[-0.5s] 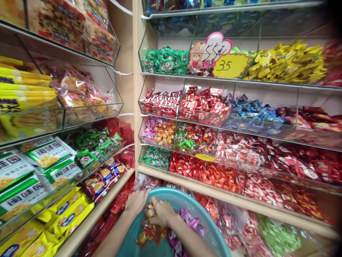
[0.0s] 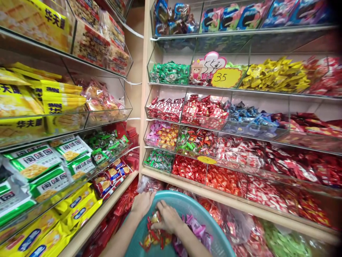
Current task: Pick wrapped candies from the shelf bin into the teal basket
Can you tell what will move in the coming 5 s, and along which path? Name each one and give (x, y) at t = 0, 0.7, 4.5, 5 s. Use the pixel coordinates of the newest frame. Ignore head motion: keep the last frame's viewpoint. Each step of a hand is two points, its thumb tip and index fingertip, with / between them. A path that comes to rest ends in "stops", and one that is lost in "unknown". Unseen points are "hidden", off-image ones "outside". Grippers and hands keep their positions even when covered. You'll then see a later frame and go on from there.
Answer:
teal plastic basket: (176, 233) (173, 220) (173, 209) (174, 209)
left hand: (154, 192)/(150, 199) (154, 192)/(150, 199) (148, 195)/(146, 201) (148, 195)/(146, 200)
right hand: (151, 229)/(155, 211) (154, 209)/(158, 204) unknown

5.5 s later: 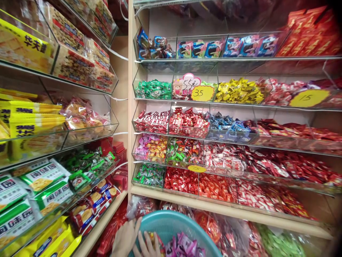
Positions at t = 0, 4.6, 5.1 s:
teal plastic basket: (174, 240) (165, 224) (166, 225)
left hand: (140, 219)/(137, 226) (134, 220)/(131, 216) unknown
right hand: (134, 252)/(131, 244) (152, 149)/(154, 149) (152, 151)/(154, 147)

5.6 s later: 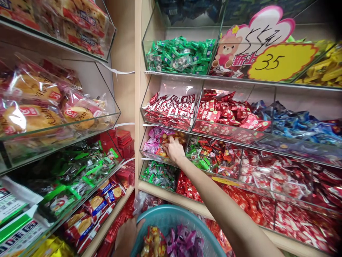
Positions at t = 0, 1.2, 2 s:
teal plastic basket: (176, 237) outside outside
handful of gold-and-red candies: (168, 146) (162, 172) (162, 229)
right hand: (164, 146)/(166, 149) (160, 177)/(156, 174) (162, 229)/(159, 228)

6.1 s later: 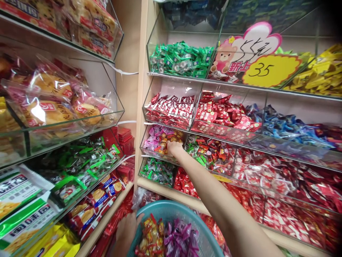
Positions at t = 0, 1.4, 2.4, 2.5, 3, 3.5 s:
teal plastic basket: (174, 234) (171, 250) (172, 250) (172, 248) (172, 238) (172, 231)
handful of gold-and-red candies: (170, 144) (158, 209) (160, 218) (159, 217) hidden hidden
left hand: (142, 214)/(137, 217) (142, 214)/(136, 218) (142, 214)/(136, 219) (141, 214)/(136, 217) (141, 212)/(136, 216) (147, 204)/(142, 208)
right hand: (170, 152)/(168, 145) (156, 220)/(156, 207) (157, 224)/(158, 213) (157, 222)/(159, 208) (149, 222)/(155, 208) (152, 221)/(162, 206)

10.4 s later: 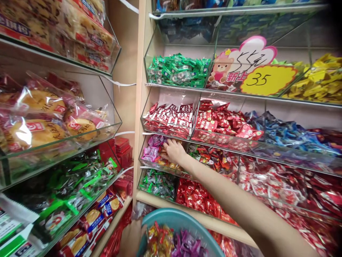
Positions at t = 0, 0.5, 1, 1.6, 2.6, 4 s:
teal plastic basket: (177, 239) (175, 232) (174, 233) outside outside outside
handful of gold-and-red candies: hidden hidden hidden (170, 151) (168, 213) (168, 215)
right hand: (163, 155)/(165, 146) (170, 153)/(168, 139) (173, 145)/(167, 139) (170, 146)/(166, 144) (165, 224)/(164, 212) (162, 223)/(162, 213)

